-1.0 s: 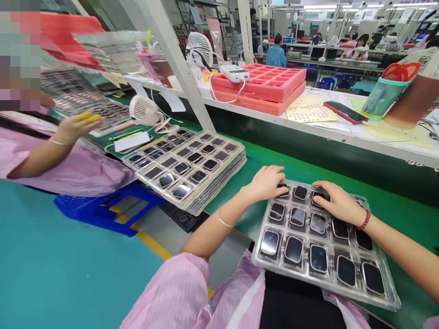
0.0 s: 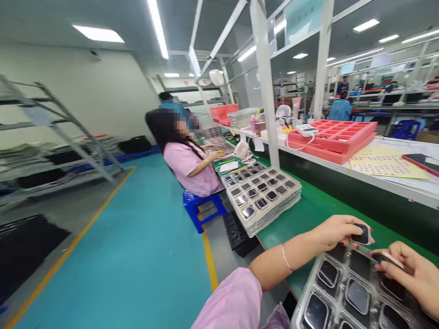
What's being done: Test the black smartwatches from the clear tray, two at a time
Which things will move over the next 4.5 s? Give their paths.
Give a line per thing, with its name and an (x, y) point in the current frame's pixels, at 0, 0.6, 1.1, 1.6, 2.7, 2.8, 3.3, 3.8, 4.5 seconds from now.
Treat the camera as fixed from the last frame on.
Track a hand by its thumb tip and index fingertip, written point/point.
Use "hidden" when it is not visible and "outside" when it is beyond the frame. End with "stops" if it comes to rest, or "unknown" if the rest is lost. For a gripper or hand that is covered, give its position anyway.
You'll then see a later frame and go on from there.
black smartwatch: (361, 234) (363, 246) (358, 245) (356, 248) (366, 251) (358, 250) (354, 245) (353, 246) (357, 250)
black smartwatch: (388, 261) (400, 238) (400, 231) (404, 232) (388, 236) (387, 237) (398, 232) (396, 233) (402, 235)
left hand: (366, 234)/(372, 233) (371, 236)/(376, 227) (366, 245)/(374, 234) (371, 245)/(373, 239) (372, 249)/(377, 245) (372, 247)/(374, 243) (371, 249)/(371, 238) (368, 246)/(370, 238) (369, 239)/(374, 236)
right hand: (378, 260)/(390, 266) (398, 255)/(380, 242) (392, 258)/(383, 237) (392, 254)/(383, 244) unknown

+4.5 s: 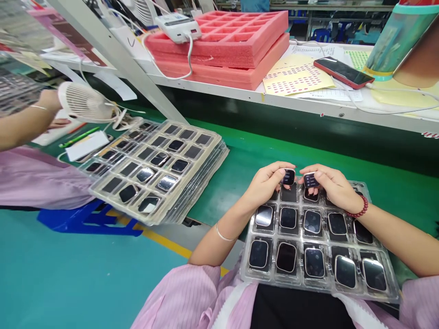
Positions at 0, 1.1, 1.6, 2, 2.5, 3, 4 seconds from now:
left hand: (290, 174)/(295, 168) (292, 178)/(295, 173) (297, 182)/(302, 174) (295, 185)/(297, 169) (291, 180)/(292, 169) (291, 180)/(292, 167) (289, 182)/(292, 161)

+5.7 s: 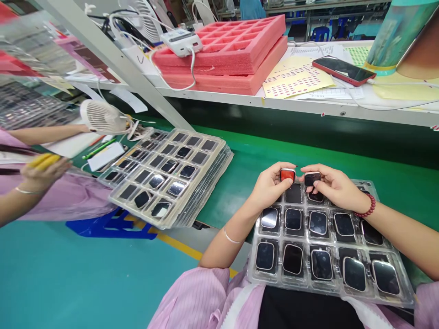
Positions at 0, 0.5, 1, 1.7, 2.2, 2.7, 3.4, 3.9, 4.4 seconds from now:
right hand: (312, 185)/(300, 173) (310, 182)/(301, 179) (309, 183)/(304, 182) (312, 185)/(305, 172) (314, 186)/(304, 170) (311, 185)/(307, 179) (315, 187)/(305, 173) (313, 187)/(303, 170) (309, 184)/(305, 157)

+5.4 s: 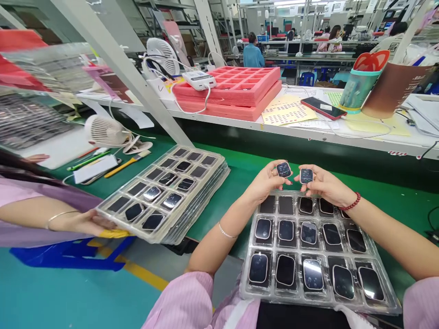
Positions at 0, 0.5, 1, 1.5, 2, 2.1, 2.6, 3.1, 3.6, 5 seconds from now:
black smartwatch: (283, 169) (286, 179) (286, 181) (285, 182) (285, 182) (285, 182) (284, 184) (285, 182) (300, 253) (288, 179)
black smartwatch: (307, 175) (305, 184) (304, 185) (304, 184) (305, 185) (303, 185) (304, 187) (305, 187) (304, 183) (312, 180)
left hand: (289, 181)/(287, 165) (288, 187)/(292, 172) (287, 189)/(291, 171) (285, 190)/(292, 175) (287, 188)/(291, 177) (288, 189)/(291, 178) (289, 187)/(290, 180) (287, 190)/(290, 174) (279, 279)/(315, 249) (291, 187)/(294, 174)
right hand: (305, 186)/(300, 171) (301, 193)/(296, 182) (301, 192)/(296, 182) (301, 192)/(296, 181) (301, 191)/(296, 183) (301, 192)/(296, 182) (302, 190)/(295, 184) (301, 194)/(295, 185) (307, 179)/(296, 173) (312, 185)/(306, 171)

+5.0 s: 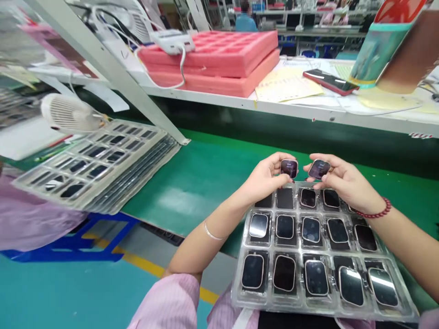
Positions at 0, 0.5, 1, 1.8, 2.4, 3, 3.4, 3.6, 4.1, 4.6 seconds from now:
black smartwatch: (289, 168) (275, 197) (281, 184) (288, 169) (288, 166) (288, 176) (295, 175) (294, 176) (288, 169) (275, 176)
black smartwatch: (318, 169) (393, 213) (346, 188) (315, 172) (312, 170) (309, 174) (310, 178) (308, 179) (315, 174) (304, 184)
left hand: (292, 178)/(295, 163) (287, 213)/(296, 170) unknown
right hand: (318, 176)/(311, 158) (382, 216)/(342, 173) unknown

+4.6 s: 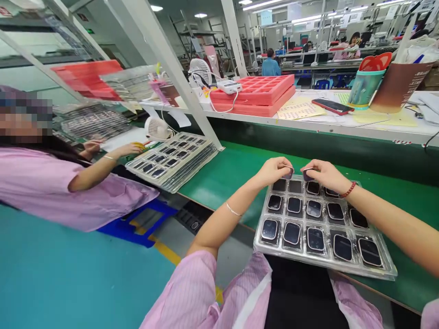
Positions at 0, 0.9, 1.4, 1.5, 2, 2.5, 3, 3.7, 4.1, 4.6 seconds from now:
black smartwatch: (287, 173) (282, 186) (279, 194) (279, 195) (279, 195) hidden hidden hidden hidden hidden
black smartwatch: (308, 175) (299, 181) (295, 185) stops
black smartwatch: (313, 187) (327, 169) (326, 156) (325, 155) (315, 164) stops
black smartwatch: (331, 191) (337, 176) (340, 167) (338, 163) (332, 166) stops
left hand: (292, 170)/(292, 170) (334, 176)/(333, 173) (329, 157)/(333, 150) (322, 156)/(329, 147) (317, 160)/(317, 161) (315, 172)/(319, 163) (317, 172)/(318, 164) (316, 167)/(319, 162) (315, 167)/(319, 163) (310, 172)/(318, 162)

